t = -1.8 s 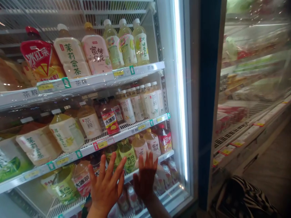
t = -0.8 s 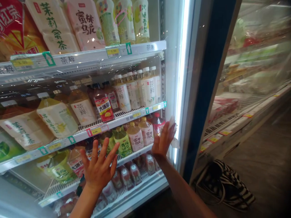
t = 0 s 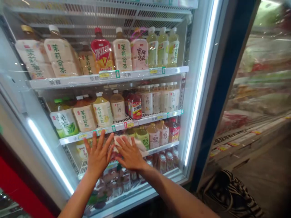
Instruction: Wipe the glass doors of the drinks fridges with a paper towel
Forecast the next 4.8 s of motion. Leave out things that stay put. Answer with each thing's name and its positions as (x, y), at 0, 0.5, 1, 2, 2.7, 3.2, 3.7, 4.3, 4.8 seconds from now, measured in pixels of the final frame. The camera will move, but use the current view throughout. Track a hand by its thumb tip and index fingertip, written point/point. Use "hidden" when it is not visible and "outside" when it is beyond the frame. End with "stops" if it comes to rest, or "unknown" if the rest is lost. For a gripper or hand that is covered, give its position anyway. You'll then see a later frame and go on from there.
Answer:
white paper towel: (131, 144) (108, 141) (120, 138) (118, 139) (130, 67) (137, 72) (149, 80) (172, 48) (129, 76)
left hand: (112, 146)/(113, 134) (84, 163)/(79, 155) (84, 163)/(79, 156) (87, 162)/(83, 153) (81, 120)/(82, 104) (97, 99)/(103, 78) (117, 81)/(122, 60) (117, 82)/(121, 57) (81, 78)/(77, 49)
right hand: (115, 155)/(114, 142) (99, 165)/(91, 156) (105, 161)/(98, 150) (115, 158)/(100, 148) (115, 101)/(106, 74) (122, 99)/(115, 68) (135, 95)/(132, 68) (150, 65)/(164, 37) (101, 72)/(108, 37)

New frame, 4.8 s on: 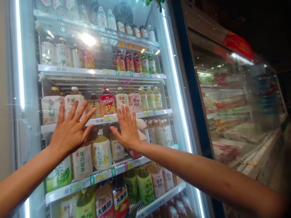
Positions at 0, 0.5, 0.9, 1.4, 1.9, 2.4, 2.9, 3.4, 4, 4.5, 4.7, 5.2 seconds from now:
white paper towel: (133, 124) (117, 119) (117, 135) (124, 103) (133, 63) (169, 52) (180, 52) (182, 72) (153, 62) (106, 46) (96, 47) (87, 58)
left hand: (95, 125)/(98, 109) (88, 132)/(89, 116) (87, 132)/(89, 117) (92, 127)/(95, 109) (111, 75)/(114, 58) (150, 65)/(152, 49) (155, 72)/(158, 56) (155, 71)/(158, 57) (116, 72)/(119, 56) (71, 60)/(74, 40) (60, 60)/(61, 39) (58, 66)/(57, 41)
right hand: (111, 120)/(119, 101) (99, 121)/(96, 105) (99, 150)/(93, 132) (105, 118)/(102, 98) (121, 75)/(115, 62) (157, 64)/(159, 50) (166, 62)/(170, 47) (170, 82)/(171, 66) (140, 71)/(142, 53) (90, 53)/(91, 35) (82, 54)/(77, 36) (79, 66)/(72, 50)

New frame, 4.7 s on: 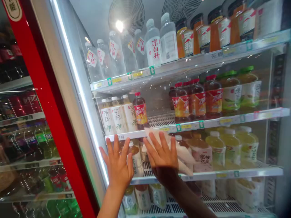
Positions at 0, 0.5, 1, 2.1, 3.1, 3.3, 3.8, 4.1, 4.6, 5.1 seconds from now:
white paper towel: (168, 150) (156, 158) (188, 143) outside (259, 142) (223, 151) (193, 153) (184, 154) (220, 128) outside
left hand: (127, 152)/(127, 139) (126, 155)/(124, 142) (155, 157)/(154, 144) (233, 157)/(250, 139) (177, 163)/(188, 146) (174, 166)/(183, 150) (149, 164)/(152, 151) (141, 167)/(141, 153) (171, 145)/(175, 129) (234, 126)/(251, 103)
right hand: (147, 147)/(142, 134) (145, 157)/(137, 143) (172, 151)/(164, 136) (290, 148)/outside (220, 150)/(226, 135) (196, 154)/(196, 141) (171, 158)/(169, 144) (165, 156)/(161, 142) (190, 137)/(194, 121) (261, 117)/(286, 95)

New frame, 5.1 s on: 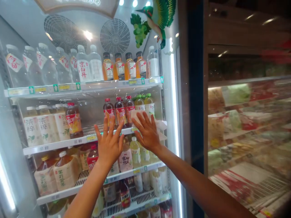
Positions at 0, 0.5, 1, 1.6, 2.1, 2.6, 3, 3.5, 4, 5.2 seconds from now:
white paper towel: (148, 124) (169, 115) (146, 117) (92, 130) (64, 138) (82, 113) (115, 108) (158, 95) (147, 94) (57, 94)
left hand: (122, 134)/(123, 121) (130, 132)/(129, 117) (108, 134)/(107, 120) (62, 142)/(54, 127) (40, 148)/(27, 133) (46, 139)/(36, 122) (80, 123)/(74, 106) (121, 110)/(121, 93) (122, 106)/(123, 88) (34, 116)/(21, 97)
right hand: (135, 129)/(133, 117) (154, 119)/(159, 106) (129, 124)/(130, 110) (78, 137)/(74, 121) (48, 153)/(39, 134) (70, 131)/(59, 114) (104, 120)/(95, 104) (140, 106)/(139, 89) (133, 103)/(129, 86) (40, 104)/(25, 84)

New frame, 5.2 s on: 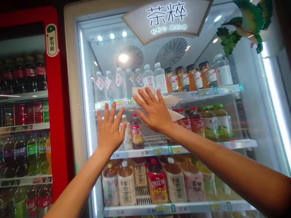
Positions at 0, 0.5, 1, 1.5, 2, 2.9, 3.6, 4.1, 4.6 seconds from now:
white paper towel: (157, 104) (155, 102) (217, 101) (275, 113) outside (203, 155) (163, 157) (189, 160) (251, 165)
left hand: (125, 123)/(124, 107) (125, 121)/(123, 104) (171, 118)/(176, 98) (217, 124)/(224, 105) (227, 155)/(232, 136) (165, 163)/(167, 146) (130, 166)/(130, 151) (145, 168)/(143, 153) (200, 171)/(203, 154)
right hand: (136, 113)/(132, 96) (135, 114)/(130, 97) (187, 114)/(193, 94) (239, 125)/(248, 104) (259, 155)/(270, 134) (177, 163)/(180, 144) (140, 171)/(138, 151) (167, 175)/(163, 155) (224, 178)/(224, 159)

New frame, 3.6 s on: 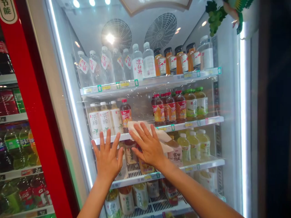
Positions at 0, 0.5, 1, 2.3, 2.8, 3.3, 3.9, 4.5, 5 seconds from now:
white paper towel: (150, 135) (171, 136) (217, 134) (204, 146) (160, 152) (148, 147) (217, 119) (270, 113) (254, 102)
left hand: (121, 147)/(120, 133) (135, 147)/(132, 133) (179, 143)/(183, 129) (161, 157)/(163, 143) (129, 160)/(129, 149) (123, 161)/(121, 150) (170, 142)/(171, 128) (210, 125)/(219, 109) (190, 125)/(196, 109)
right hand: (130, 149)/(128, 133) (153, 150)/(150, 134) (197, 146)/(198, 132) (181, 154)/(183, 141) (141, 162)/(139, 148) (132, 163)/(127, 147) (191, 135)/(195, 117) (235, 120)/(253, 101) (218, 111)/(233, 93)

